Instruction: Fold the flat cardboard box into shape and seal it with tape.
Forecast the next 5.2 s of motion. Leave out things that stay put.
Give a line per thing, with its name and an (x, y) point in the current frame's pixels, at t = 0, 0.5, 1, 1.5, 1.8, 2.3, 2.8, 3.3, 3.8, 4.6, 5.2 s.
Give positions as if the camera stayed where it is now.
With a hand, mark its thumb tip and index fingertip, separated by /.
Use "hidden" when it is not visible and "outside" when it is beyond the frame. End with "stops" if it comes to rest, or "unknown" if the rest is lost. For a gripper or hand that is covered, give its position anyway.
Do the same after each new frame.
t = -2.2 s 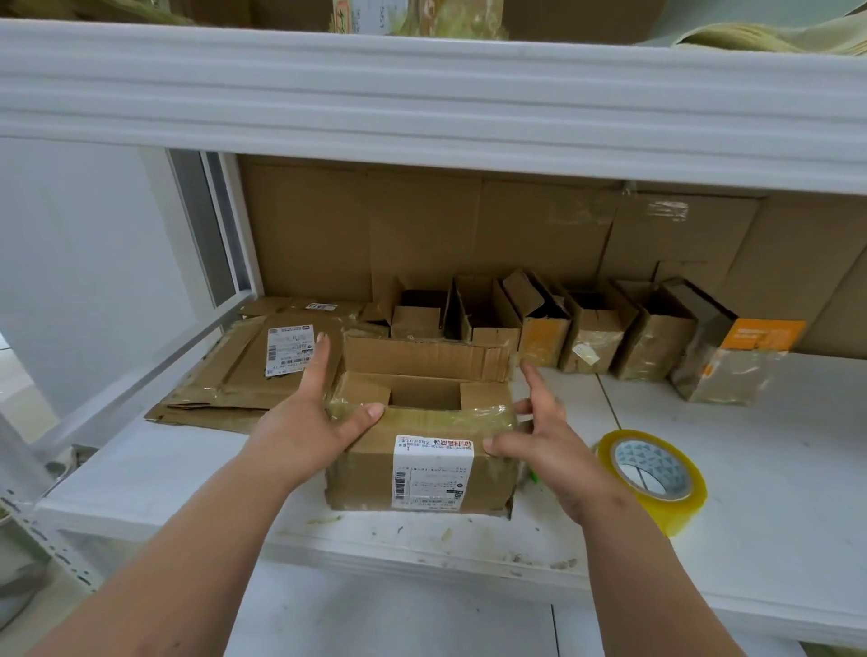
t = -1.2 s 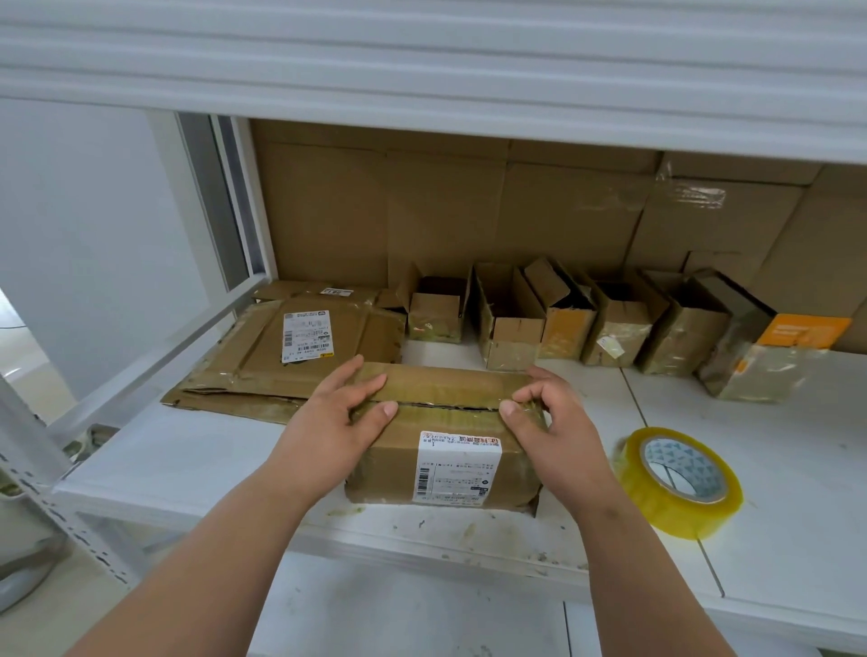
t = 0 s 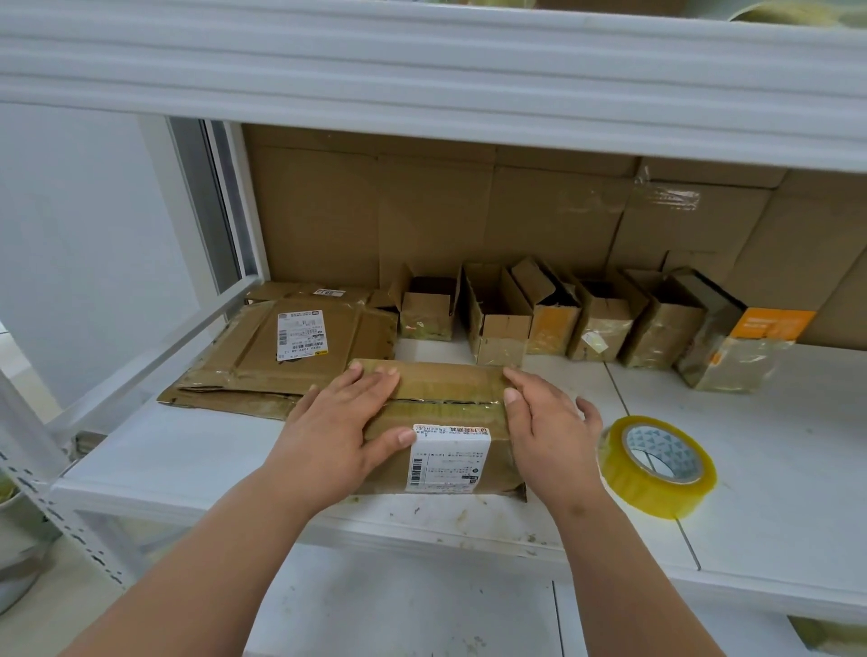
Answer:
brown cardboard box with white label: (436, 427) (436, 426) (435, 425) (435, 427) (410, 438) stops
yellow packing tape roll: (660, 465) (668, 464) (606, 433) (530, 359) (474, 360) (449, 356) (444, 351) (568, 351) (610, 367) (584, 409) (564, 432)
left hand: (415, 423)/(398, 364) (418, 405)/(415, 368) (440, 414)/(413, 391) (426, 396)/(408, 370) (403, 373)/(403, 339) (402, 347)/(399, 358) (361, 276)/(361, 295) (353, 259)/(359, 276) (317, 268)/(325, 276) (298, 348)/(300, 344) (320, 394)/(318, 398)
right hand: (516, 388)/(503, 368) (598, 469)/(624, 426) (617, 441)/(606, 415) (519, 370)/(532, 315) (460, 377)/(460, 321) (432, 372)/(426, 320) (452, 395)/(446, 379) (574, 341)/(555, 347) (621, 343)/(578, 333) (555, 364)/(562, 372) (531, 392)/(553, 410)

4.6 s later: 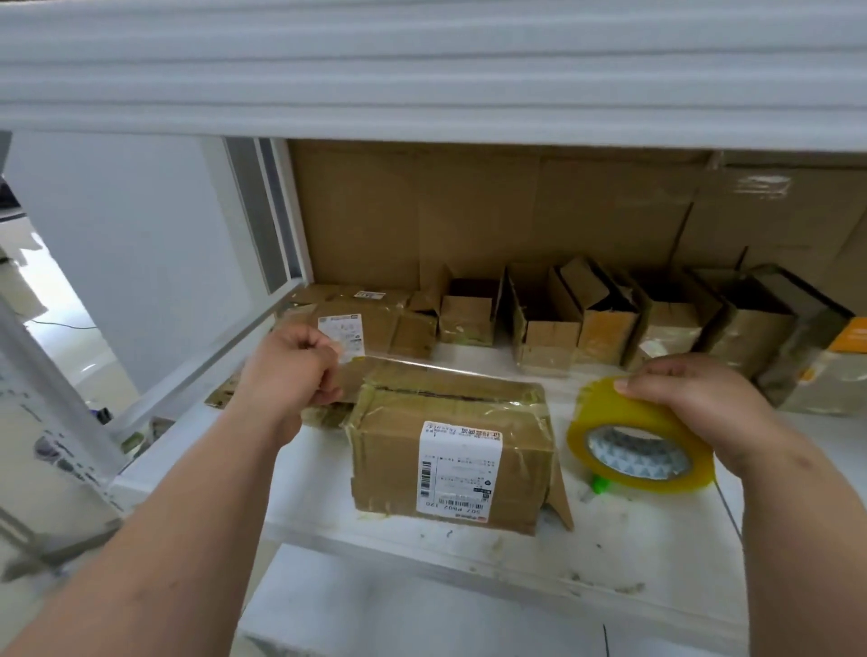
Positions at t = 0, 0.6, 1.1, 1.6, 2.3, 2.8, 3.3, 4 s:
brown cardboard box with white label: (451, 448) (446, 460) (448, 460) (463, 458) (513, 495) (531, 493) (527, 482) (526, 418)
yellow packing tape roll: (639, 439) (615, 462) (612, 460) (635, 477) (719, 554) (723, 562) (726, 564) (671, 539)
left hand: (329, 359)/(329, 356) (353, 405)/(350, 410) (356, 414)/(373, 425) (396, 412)/(405, 409) (451, 436)/(478, 414) (576, 477)/(527, 420) (638, 540)/(576, 437) (577, 484)/(573, 420)
right hand: (605, 384)/(613, 393) (577, 411)/(603, 433) (570, 415)/(590, 429) (605, 428)/(614, 444) (671, 483)/(682, 501) (674, 495)/(689, 510) (685, 492)/(707, 525) (654, 499)/(652, 505)

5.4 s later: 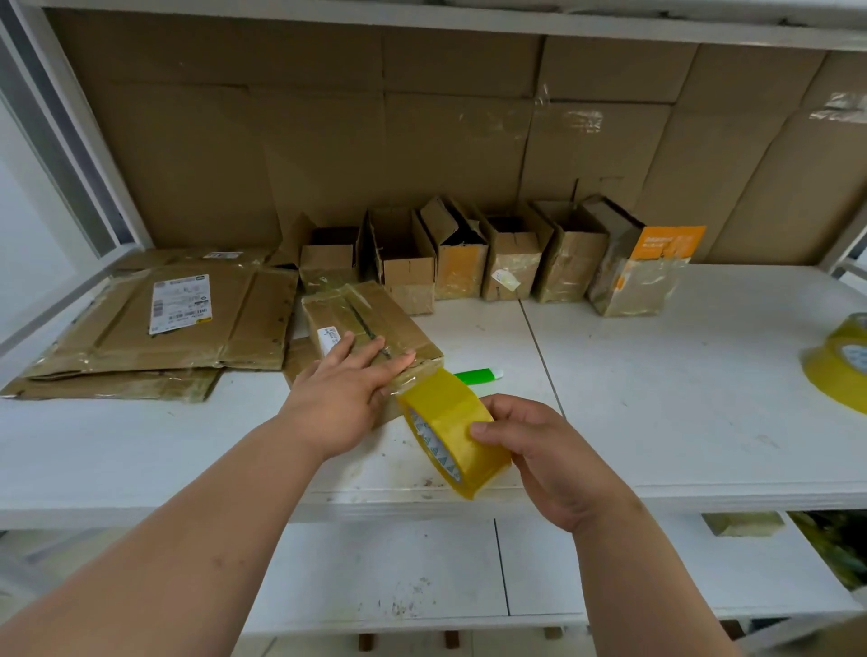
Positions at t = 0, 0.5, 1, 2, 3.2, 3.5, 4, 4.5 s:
brown cardboard box with white label: (368, 345) (400, 324) (418, 319) (454, 300) (434, 298) (436, 295) (446, 295) (451, 296)
yellow packing tape roll: (452, 432) (463, 426) (467, 424) stops
green utility knife: (473, 377) (473, 377) (473, 377) (469, 374) (428, 355) (426, 359) (451, 362) (480, 372)
left hand: (387, 377)/(413, 344) (372, 374)/(374, 334) (389, 361)/(390, 376) (434, 363)/(432, 383) (443, 386)/(428, 393) (443, 384)/(430, 388) stops
right hand: (469, 430)/(453, 424) (480, 420)/(452, 406) (485, 439)/(436, 412) (483, 369)/(476, 365) (436, 341)/(431, 354) (435, 345)/(428, 357) (457, 351)/(458, 368) (475, 368)/(457, 354)

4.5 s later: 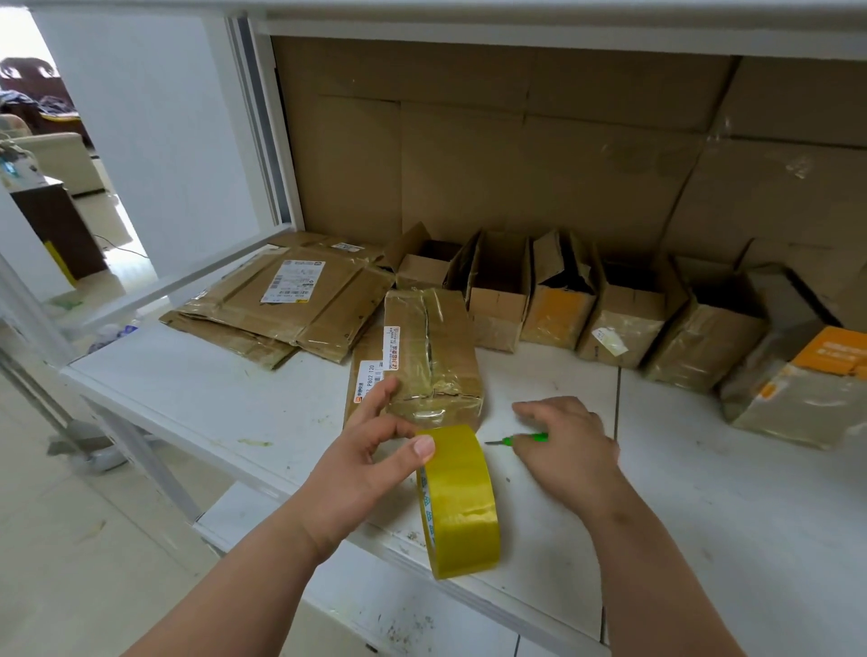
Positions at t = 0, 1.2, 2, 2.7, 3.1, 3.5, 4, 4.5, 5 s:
yellow packing tape roll: (458, 500) (450, 507) (458, 506) (440, 465) (442, 422) (507, 407) (559, 384) (544, 392) (532, 392)
left hand: (436, 447)/(440, 439) (438, 412)/(425, 378) (460, 418)/(454, 412) (397, 382)/(394, 400) (368, 352)/(370, 367) (356, 319)/(357, 330) (361, 360)/(353, 361) (369, 388)/(363, 396) (371, 375)/(364, 387)
right hand: (515, 433)/(505, 410) (468, 421)/(470, 429) (446, 412)/(443, 421) (498, 486)/(464, 459) (483, 415)/(469, 428) (542, 399)/(525, 396) (561, 330)/(547, 332) (521, 335)/(525, 344) (502, 335)/(508, 351)

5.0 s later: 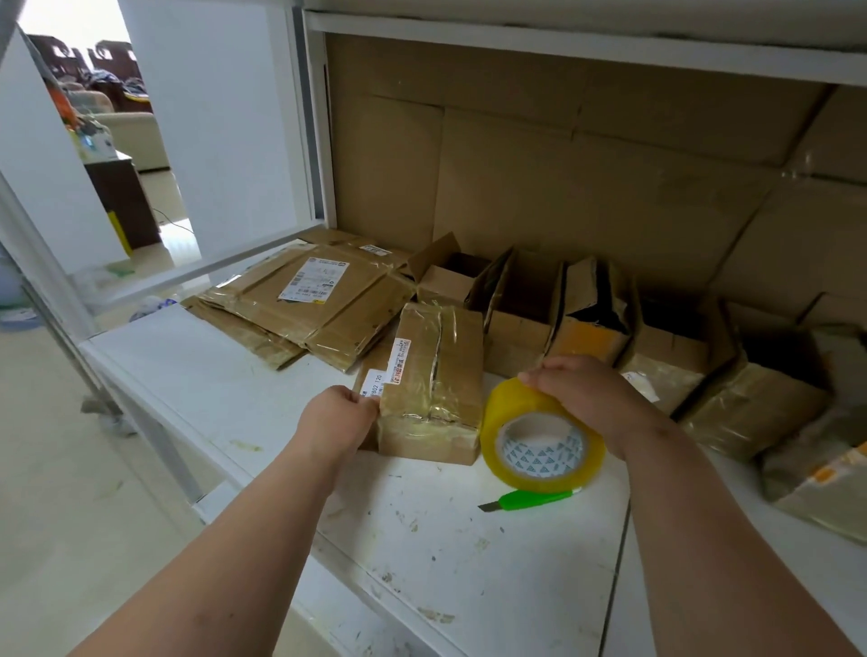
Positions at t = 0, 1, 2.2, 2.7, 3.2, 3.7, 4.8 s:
brown cardboard box with white label: (429, 383) (398, 370) (392, 382) (417, 398) (427, 390) (431, 396) (431, 396)
yellow packing tape roll: (542, 438) (463, 461) (411, 499) (450, 553) (445, 551) (455, 563) (465, 566)
green utility knife: (528, 500) (528, 500) (528, 500) (528, 500) (528, 500) (528, 500) (517, 440)
left hand: (373, 392)/(365, 403) (393, 393)/(370, 345) (382, 485)/(416, 395) (372, 418)/(413, 401) (401, 430)/(408, 386) (407, 457)/(412, 480) (431, 481)/(424, 486)
right hand: (516, 370)/(521, 388) (451, 390)/(464, 421) (439, 510)/(435, 499) (482, 584)/(456, 528) (466, 563)/(442, 522) (485, 597)/(462, 547) (515, 447)/(497, 433)

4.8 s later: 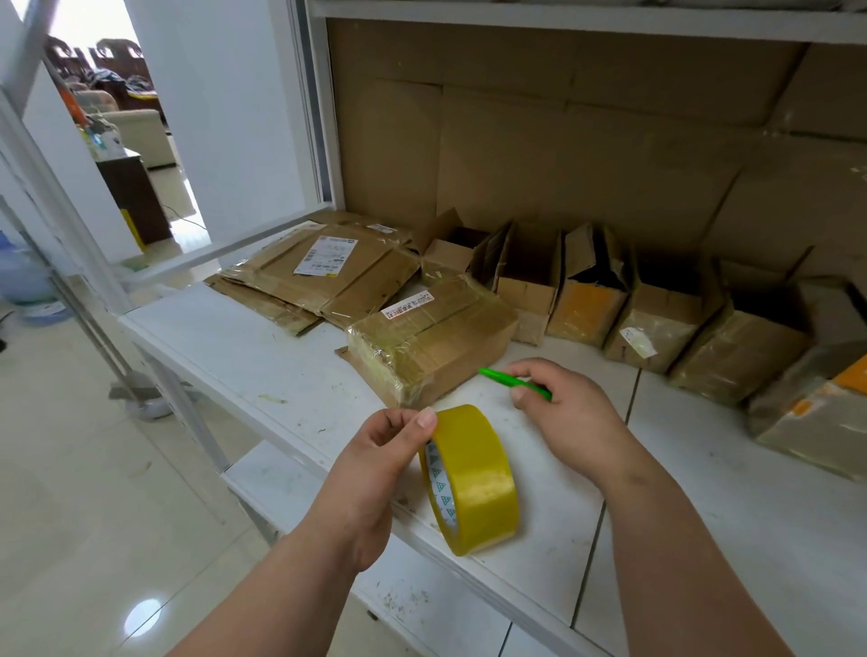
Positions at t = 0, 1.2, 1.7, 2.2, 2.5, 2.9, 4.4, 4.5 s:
yellow packing tape roll: (469, 478) (467, 476) (464, 477) (469, 480) (468, 479) (467, 482) (458, 458) (458, 458)
green utility knife: (515, 382) (439, 395) (485, 381) hidden hidden hidden hidden hidden
left hand: (438, 405)/(432, 419) (440, 417)/(428, 422) (430, 419)/(422, 420) (433, 419)/(425, 423) (397, 383)/(382, 418) (426, 372)/(428, 347) (404, 394)/(419, 353) (417, 401)/(417, 361)
right hand: (512, 386)/(496, 374) (449, 378)/(434, 386) (499, 370)/(485, 373) (438, 393)/(444, 420) (434, 411)/(440, 414) (442, 408)/(443, 407) (448, 387)/(452, 389) (450, 387)/(453, 388)

